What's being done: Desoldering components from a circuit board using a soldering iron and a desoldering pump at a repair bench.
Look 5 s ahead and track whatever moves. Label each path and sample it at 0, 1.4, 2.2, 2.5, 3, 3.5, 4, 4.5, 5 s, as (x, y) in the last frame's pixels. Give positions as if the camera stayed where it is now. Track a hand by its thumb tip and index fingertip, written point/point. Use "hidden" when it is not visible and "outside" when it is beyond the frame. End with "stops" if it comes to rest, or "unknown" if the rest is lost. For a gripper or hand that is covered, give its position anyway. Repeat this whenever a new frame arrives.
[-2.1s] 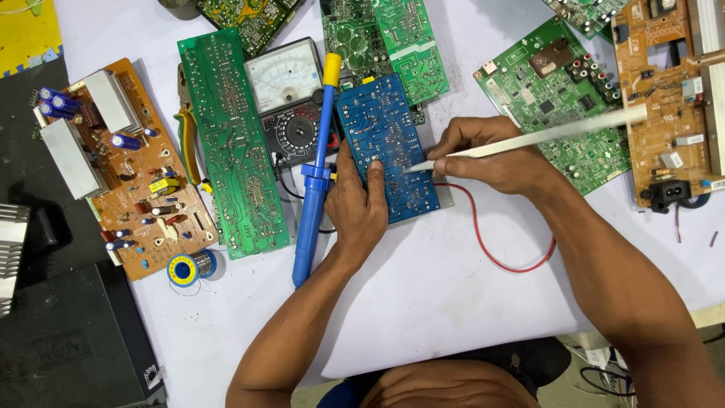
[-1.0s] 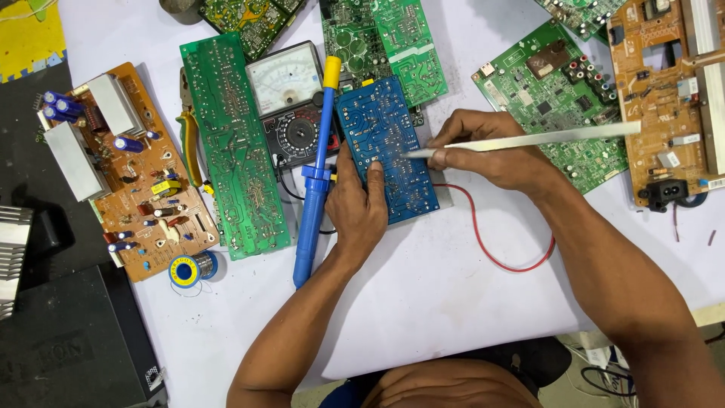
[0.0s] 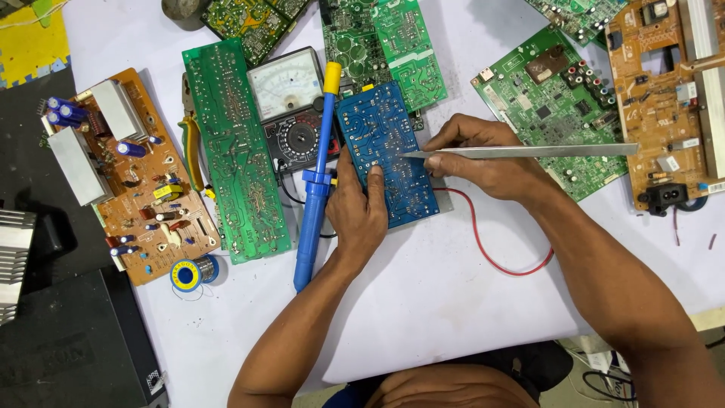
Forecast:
long metal tweezers: (520, 152) (514, 143) (515, 143) (514, 144) (515, 145) (517, 139) (511, 140) (510, 163) (509, 169)
blue desoldering pump with yellow cap: (317, 179) (317, 179) (317, 179) (317, 179) (317, 179) (317, 179) (317, 179) (307, 178) (285, 179)
left hand: (373, 170)/(350, 144) (371, 170)/(350, 144) (371, 170)/(350, 143) (371, 169)/(350, 143) (373, 170)/(350, 142) (371, 170)/(350, 143) (365, 168)/(348, 144) (344, 188)/(327, 180) (333, 191)/(321, 176)
right hand: (431, 163)/(429, 150) (430, 178)/(428, 172) (428, 165)/(426, 156) (430, 167)/(428, 161) (428, 152)/(425, 144) (430, 168)/(430, 164) (427, 164)/(428, 158) (422, 159)/(422, 153) (418, 186)/(422, 183)

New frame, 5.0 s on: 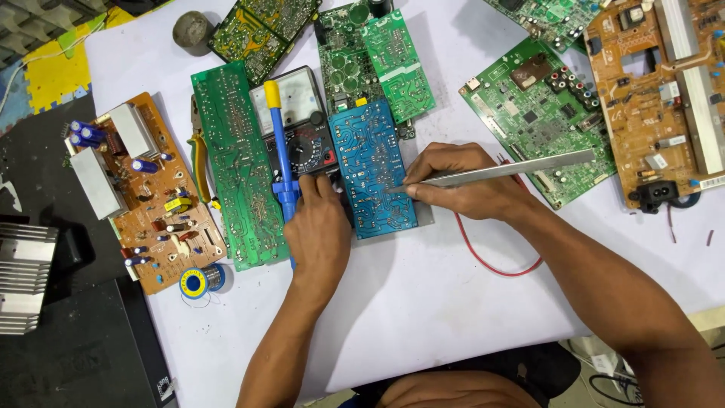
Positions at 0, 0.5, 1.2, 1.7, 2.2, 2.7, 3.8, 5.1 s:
long metal tweezers: (494, 172) (492, 162) (491, 160) (487, 161) (488, 163) (496, 153) (496, 154) (484, 161)
black multimeter probe: (330, 190) (329, 192) (326, 175) (330, 181) (330, 179) stops
left hand: (332, 200)/(320, 186) (328, 208)/(320, 205) (327, 186)/(324, 152) (342, 174)/(355, 171) (346, 172)/(346, 165) (351, 179)/(352, 173) (348, 176)/(349, 167) (351, 175)/(349, 165)
right hand: (409, 192)/(412, 188) (411, 177)/(408, 172) (410, 169)/(410, 163) (407, 168)/(405, 161) (408, 163)/(408, 156) (416, 149)/(416, 142) (417, 160)/(420, 154) (409, 154)/(412, 144)

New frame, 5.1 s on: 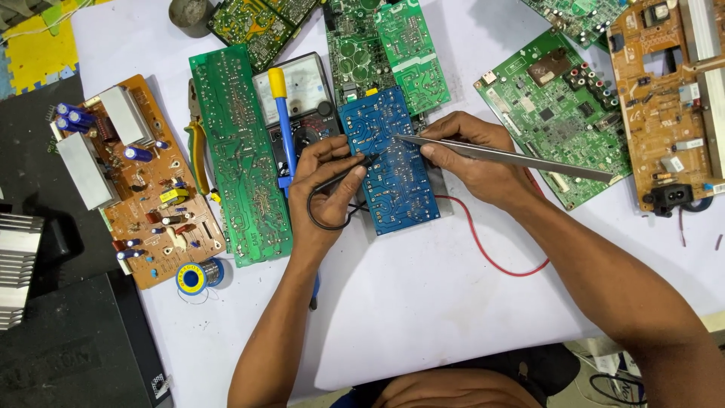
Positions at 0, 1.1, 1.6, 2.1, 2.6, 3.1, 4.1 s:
long metal tweezers: (503, 156) (475, 207) (500, 157) (487, 180) (461, 194) (483, 179) (481, 197)
right hand: (424, 147)/(427, 137) (412, 171)/(414, 166) (423, 153)/(422, 146) (415, 148)/(417, 140) (405, 160)/(405, 151) (410, 151)/(412, 141) (410, 170)/(412, 162)

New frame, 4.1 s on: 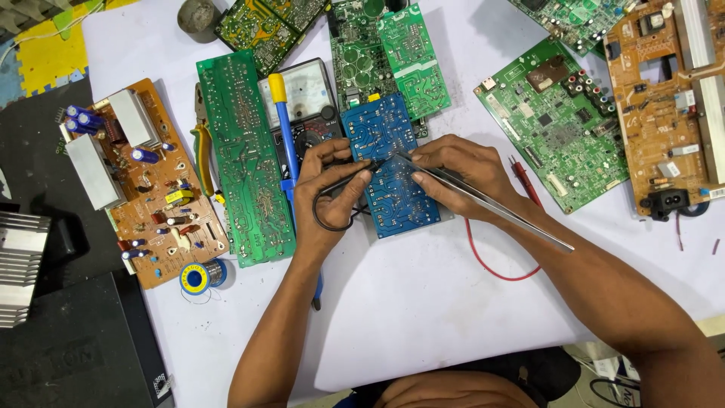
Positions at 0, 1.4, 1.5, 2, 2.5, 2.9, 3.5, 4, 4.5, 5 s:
long metal tweezers: (483, 199) (477, 194) (471, 204) (478, 197) (477, 205) (485, 198) (489, 195) (482, 207) (489, 192) (496, 185)
right hand: (413, 172)/(415, 165) (414, 162)/(418, 153) (407, 176)/(409, 168) (418, 163)/(420, 157) (409, 177)/(409, 171) (417, 169)/(419, 161) (416, 169)/(418, 164) (410, 179)/(412, 174) (425, 155)/(428, 147) (428, 156)/(428, 149)

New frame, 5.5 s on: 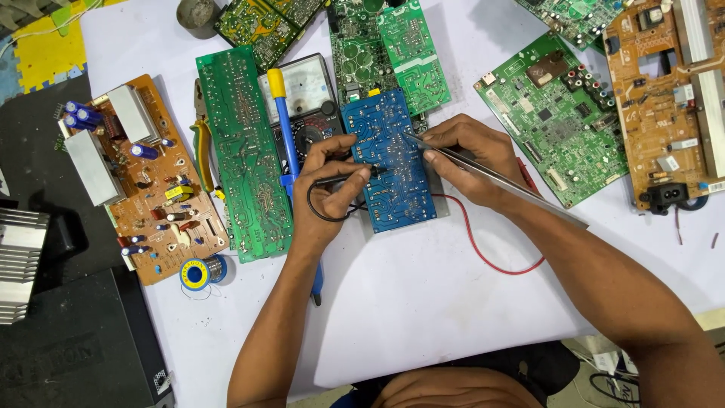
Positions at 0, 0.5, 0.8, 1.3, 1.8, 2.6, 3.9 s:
long metal tweezers: (495, 178) (514, 162) (512, 164) (499, 171) (514, 163) (511, 161) (503, 169)

